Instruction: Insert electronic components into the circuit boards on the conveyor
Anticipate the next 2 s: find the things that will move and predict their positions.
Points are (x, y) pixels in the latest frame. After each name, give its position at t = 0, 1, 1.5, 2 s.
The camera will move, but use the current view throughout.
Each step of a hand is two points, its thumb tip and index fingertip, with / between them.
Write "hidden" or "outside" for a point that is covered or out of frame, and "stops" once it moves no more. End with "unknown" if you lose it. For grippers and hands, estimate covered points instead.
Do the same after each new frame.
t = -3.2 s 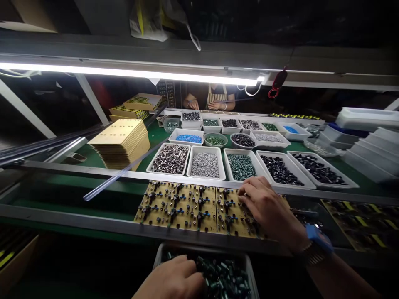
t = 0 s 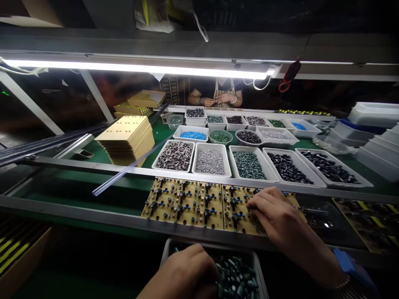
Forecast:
left hand: (201, 287)/(213, 285) (217, 208)/(223, 213) (215, 204)/(224, 207) (217, 205)/(227, 201)

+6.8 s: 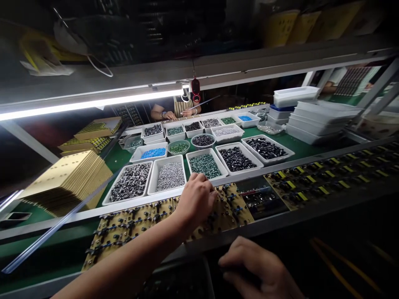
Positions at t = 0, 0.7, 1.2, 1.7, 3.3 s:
left hand: (216, 192)/(214, 193) (204, 223)/(203, 230) unknown
right hand: (229, 274)/(222, 274) (245, 227)/(242, 225) (248, 198)/(244, 201) (247, 198)/(243, 202) (236, 267)/(228, 271)

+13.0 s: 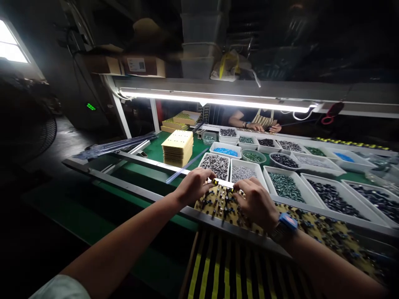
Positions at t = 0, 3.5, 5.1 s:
right hand: (237, 192)/(234, 191) (237, 202)/(235, 200) (281, 289)/(271, 273)

